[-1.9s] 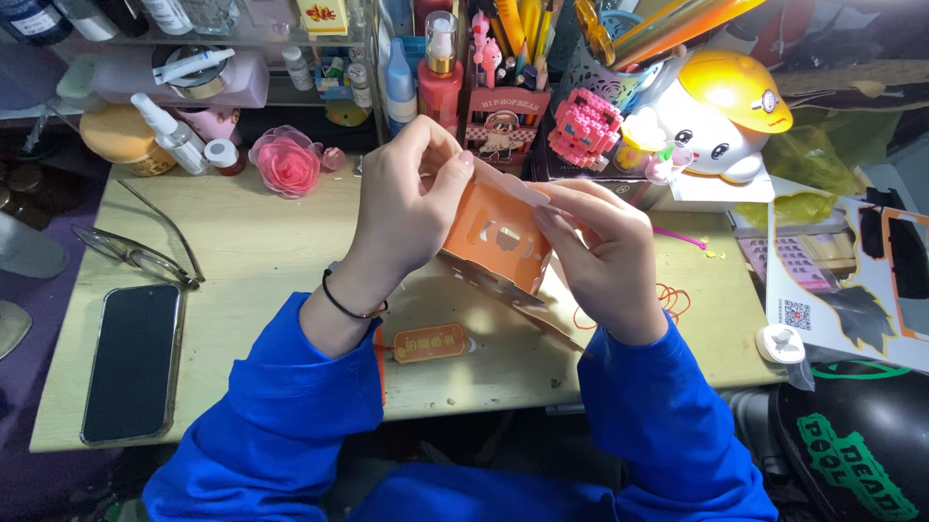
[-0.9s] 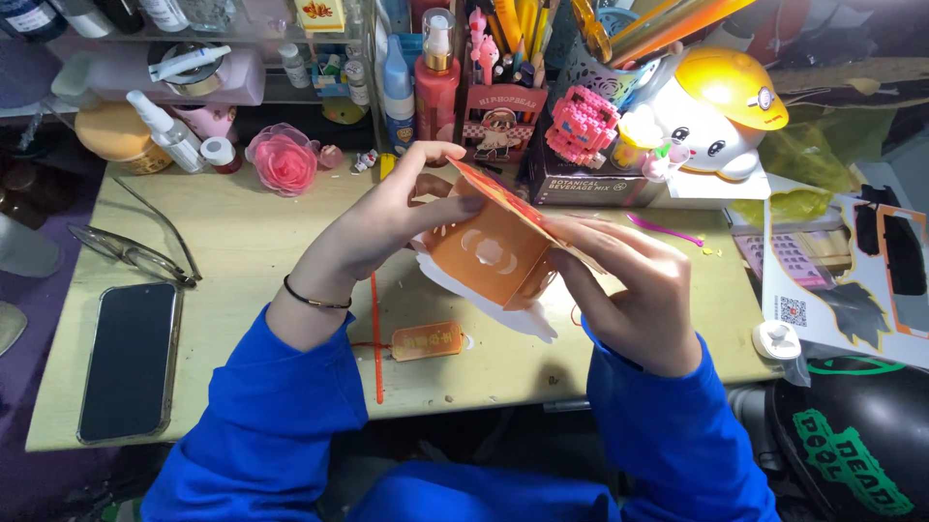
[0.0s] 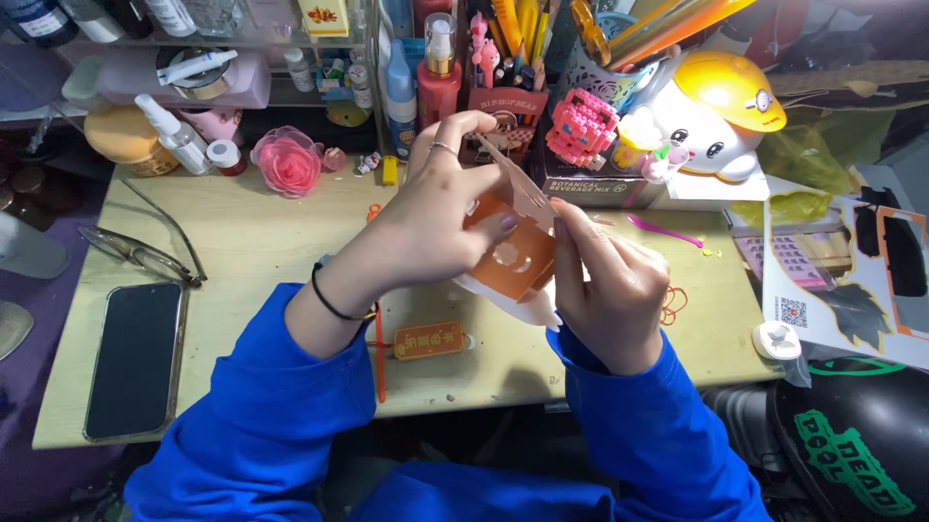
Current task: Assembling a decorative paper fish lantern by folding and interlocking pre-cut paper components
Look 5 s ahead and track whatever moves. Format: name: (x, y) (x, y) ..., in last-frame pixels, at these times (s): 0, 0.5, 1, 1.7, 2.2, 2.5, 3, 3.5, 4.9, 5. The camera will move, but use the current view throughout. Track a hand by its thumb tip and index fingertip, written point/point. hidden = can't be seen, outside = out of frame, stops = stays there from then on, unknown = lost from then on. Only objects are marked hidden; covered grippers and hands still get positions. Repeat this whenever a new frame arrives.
left hand: (512, 222)/(500, 207) (516, 202)/(510, 206) (515, 199)/(514, 206) (521, 205)/(513, 209) (511, 217)/(499, 207) (518, 216)/(511, 206) (514, 206)/(512, 200) (519, 205)/(516, 201) stops
right hand: (566, 224)/(558, 206) (562, 219)/(545, 203) (557, 223)/(541, 203) (540, 209)/(537, 207) (548, 228)/(532, 210) (556, 220)/(542, 207) (555, 216)/(532, 201) (558, 213)/(546, 204) (561, 213)/(550, 205) (560, 211)/(557, 203)

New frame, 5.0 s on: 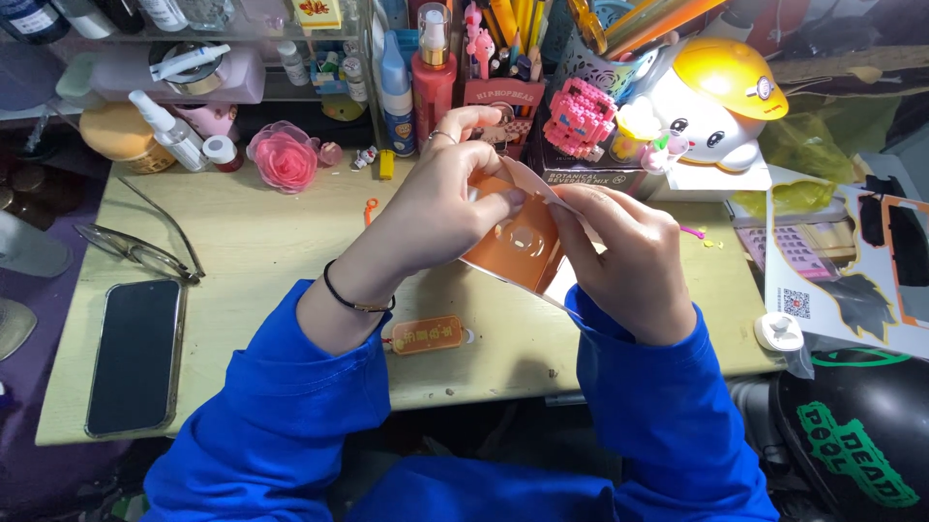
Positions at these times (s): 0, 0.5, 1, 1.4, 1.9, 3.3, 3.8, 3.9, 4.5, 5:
orange paper fish lantern: (517, 233) (515, 231) (527, 181) (542, 208) (580, 192) (568, 221) (561, 220) (563, 220) (565, 222) (555, 223)
left hand: (521, 195)/(502, 201) (513, 190)/(486, 199) (486, 152)/(481, 164) (492, 206)/(492, 210) (529, 279)/(529, 274) (504, 274)/(518, 264) (499, 275)/(518, 267) (498, 278)/(517, 267) (521, 279)/(529, 307) (503, 264)/(510, 276)
right hand: (558, 204)/(554, 195) (554, 200)/(546, 192) (630, 199)/(644, 169) (509, 292)/(535, 213) (566, 252)/(584, 232) (534, 267)/(539, 266) (533, 267)/(535, 267) (533, 266)/(536, 266) (545, 276)/(550, 273) (540, 278)/(543, 273)

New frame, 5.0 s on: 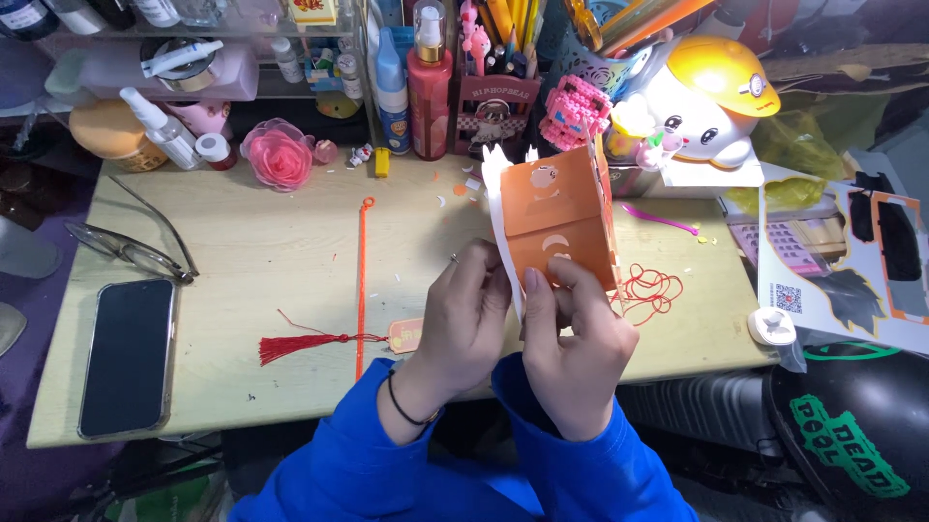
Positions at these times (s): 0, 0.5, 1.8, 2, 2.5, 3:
orange paper fish lantern: (553, 222) (573, 215) (543, 215) (529, 212) (532, 210) (530, 190)
left hand: (502, 263)/(509, 274) (507, 268)/(513, 278) (523, 274)/(525, 284) (524, 279)/(516, 284) (528, 280)/(518, 285) (540, 299)/(537, 308)
right hand: (538, 277)/(541, 272) (528, 295)/(563, 269) (565, 289)/(570, 293) (564, 293)/(568, 293) (551, 293)/(563, 296) (568, 282)/(575, 281)

